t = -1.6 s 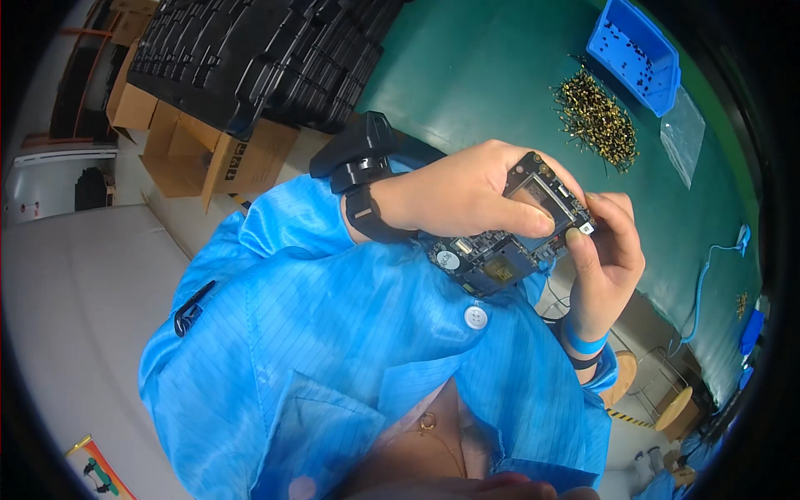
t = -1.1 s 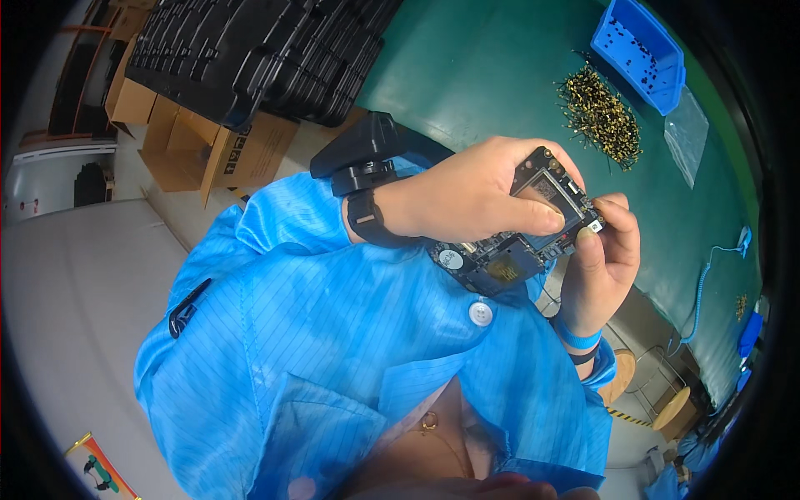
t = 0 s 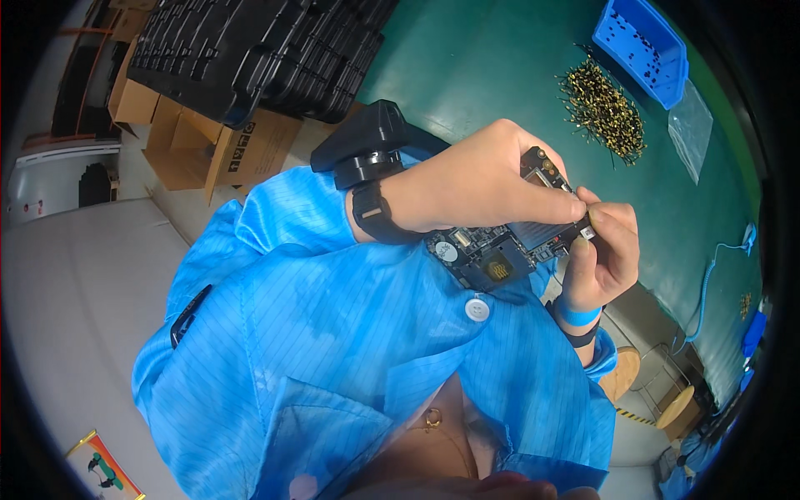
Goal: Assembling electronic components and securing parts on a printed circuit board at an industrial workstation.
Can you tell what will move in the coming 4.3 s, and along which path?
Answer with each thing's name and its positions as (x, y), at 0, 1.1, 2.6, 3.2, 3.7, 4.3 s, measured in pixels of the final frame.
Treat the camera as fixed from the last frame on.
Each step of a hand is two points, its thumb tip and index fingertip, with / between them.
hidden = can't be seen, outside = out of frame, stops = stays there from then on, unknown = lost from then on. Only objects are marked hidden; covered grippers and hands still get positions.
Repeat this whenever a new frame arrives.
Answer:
black printed circuit board: (515, 232) (517, 236) (549, 210) (549, 206) (545, 198) (542, 198)
left hand: (571, 218)/(564, 212) (572, 224)/(578, 206) (572, 215)/(590, 205) stops
right hand: (566, 244)/(587, 216) (572, 233)/(595, 216) (600, 225)/(600, 211) stops

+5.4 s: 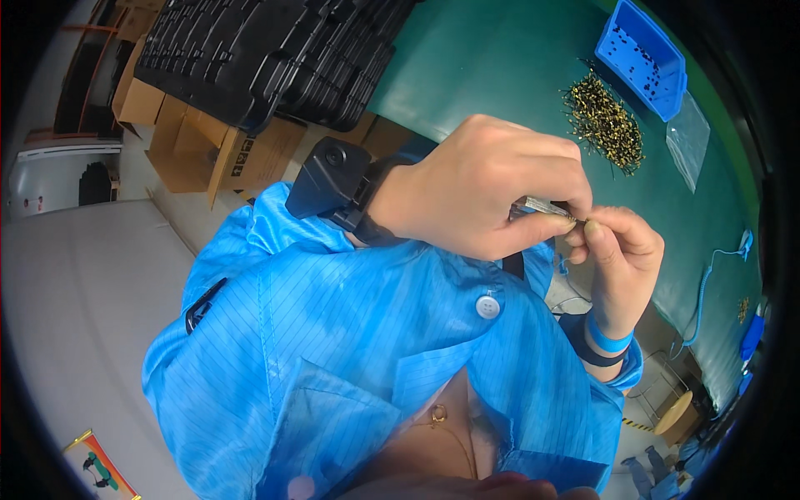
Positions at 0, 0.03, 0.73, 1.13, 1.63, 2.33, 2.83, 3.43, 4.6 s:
black printed circuit board: (540, 207) (540, 206) (537, 205) (538, 204) (545, 194) (543, 193) (544, 189) (541, 205) (532, 212)
left hand: (562, 222)/(570, 213) (562, 222)/(570, 213) (562, 224)/(568, 214) (561, 221)/(575, 214) (561, 211)/(572, 196) (563, 215)/(578, 198) (565, 209)/(576, 194) (560, 220)/(567, 207) (555, 223)/(560, 217)

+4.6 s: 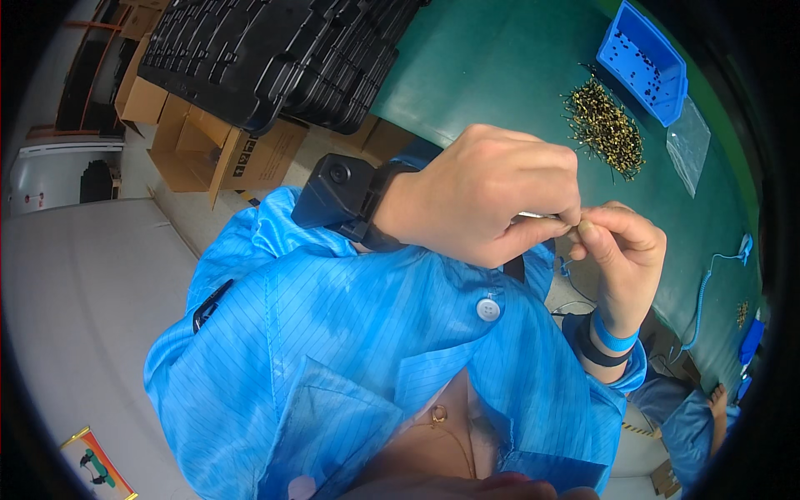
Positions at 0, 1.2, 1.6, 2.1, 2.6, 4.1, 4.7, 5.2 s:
black printed circuit board: (532, 216) (520, 231) (524, 231) (526, 227) outside outside stops
left hand: (555, 227)/(560, 221) (558, 205)/(568, 189) (563, 209)/(568, 197) (562, 207)/(568, 187) (597, 1)/outside unknown
right hand: (578, 228)/(575, 214) (575, 213)/(581, 194) (578, 207)/(580, 193) (579, 200)/(579, 185) (649, 227)/(674, 195) (599, 204)/(601, 204) (616, 192)/(614, 190) (545, 180)/(551, 184)

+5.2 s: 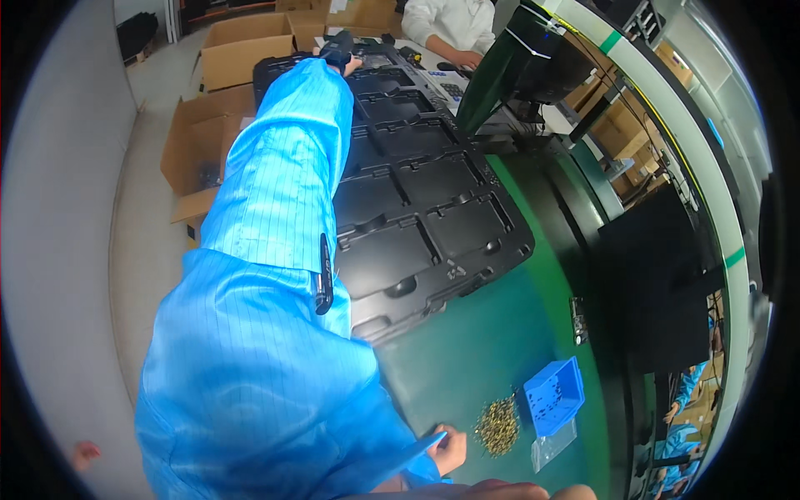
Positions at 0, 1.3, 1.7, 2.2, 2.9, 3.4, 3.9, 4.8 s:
black printed circuit board: hidden (403, 17) (429, 380) (482, 421) (466, 407) (456, 406) (425, 381) (432, 394)
black plastic compartment tray: (381, 162) (381, 162) (381, 162) (378, 144) (379, 131) (212, 122) (204, 197) (228, 181)
left hand: (360, 57)/(340, 50) (403, 40)/(398, 38) (407, 362)/(429, 355) (344, 192)/(302, 154) (349, 180)/(298, 138) (132, 168)/(126, 144) (162, 223)/(154, 199) (193, 205)/(177, 198)
right hand: (440, 427)/(442, 431) (439, 421)/(443, 424) (478, 428)/(458, 388) (466, 453)/(480, 433) (459, 438)/(467, 420) (453, 437)/(463, 420) (426, 413)/(435, 397) (434, 423)/(443, 411)

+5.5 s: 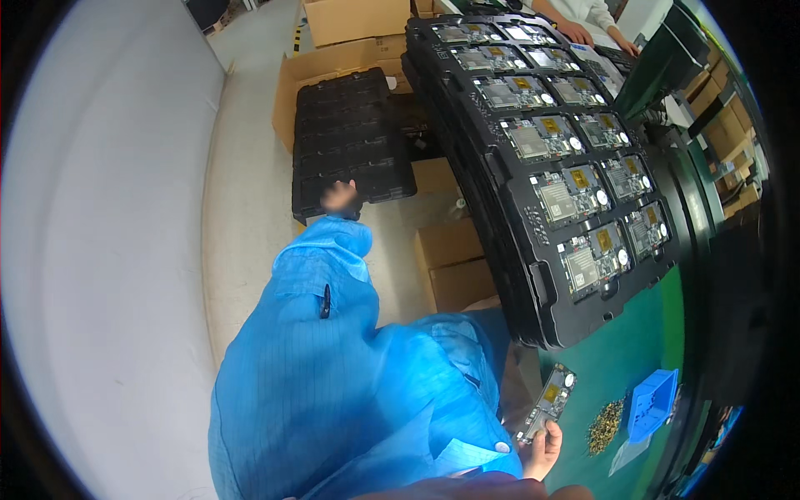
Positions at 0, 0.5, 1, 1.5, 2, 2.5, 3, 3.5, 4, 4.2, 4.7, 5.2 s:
black printed circuit board: (548, 405) (591, 422) (575, 455) (582, 457) (588, 457) (585, 450) (593, 449) (585, 452) (590, 446) (581, 443) (576, 442) (575, 446)
left hand: (356, 197)/(352, 180) (489, 400)/(529, 377) (590, 450)/(602, 439) (580, 461)/(589, 449) (577, 463)/(588, 454) (585, 449)/(594, 439) (585, 456)/(594, 445) (590, 448)/(600, 439) (591, 448)/(599, 439) (590, 439)/(601, 426) (594, 435)/(604, 424) (576, 468)/(602, 430)
right hand: (542, 435)/(551, 423) (563, 449)/(577, 440) (544, 477)/(563, 466) (593, 464)/(602, 461) (590, 459)/(601, 453) (598, 455)/(605, 450) (599, 451)/(607, 448) (609, 455)/(611, 448) (607, 453)/(613, 450) (648, 448)/(654, 446) (582, 478)/(595, 468) (549, 456)/(552, 463)

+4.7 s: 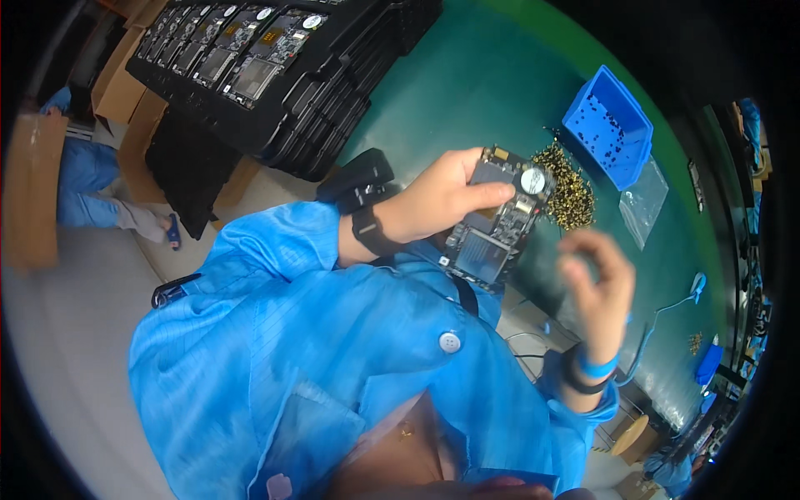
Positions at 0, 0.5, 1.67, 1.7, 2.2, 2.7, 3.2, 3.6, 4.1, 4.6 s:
black printed circuit board: (496, 219) (509, 225) (487, 214) (488, 213) (491, 220) (487, 231) (495, 239) (487, 263) (473, 267) (467, 263)
tiny brass component with wires: hidden hidden hidden hidden (551, 212) (538, 199) (548, 205) (543, 232) (530, 237) (534, 241)
left hand: (509, 194)/(523, 173) (537, 253)/(537, 183) (504, 201)/(516, 188) (505, 201)/(517, 187) (503, 189)/(515, 163) (527, 202)/(531, 196) (526, 203)/(534, 197) (522, 235)/(531, 229) (505, 242)/(516, 234) (499, 240)/(508, 209)
right hand: (562, 262)/(573, 238) (487, 257)/(501, 264) (570, 208)/(574, 209) (572, 206)/(576, 207) (560, 216)/(565, 213) (541, 209)/(547, 204) (538, 225)/(554, 211) (543, 235)/(546, 231) (531, 243)/(534, 241) (538, 242)/(540, 240)

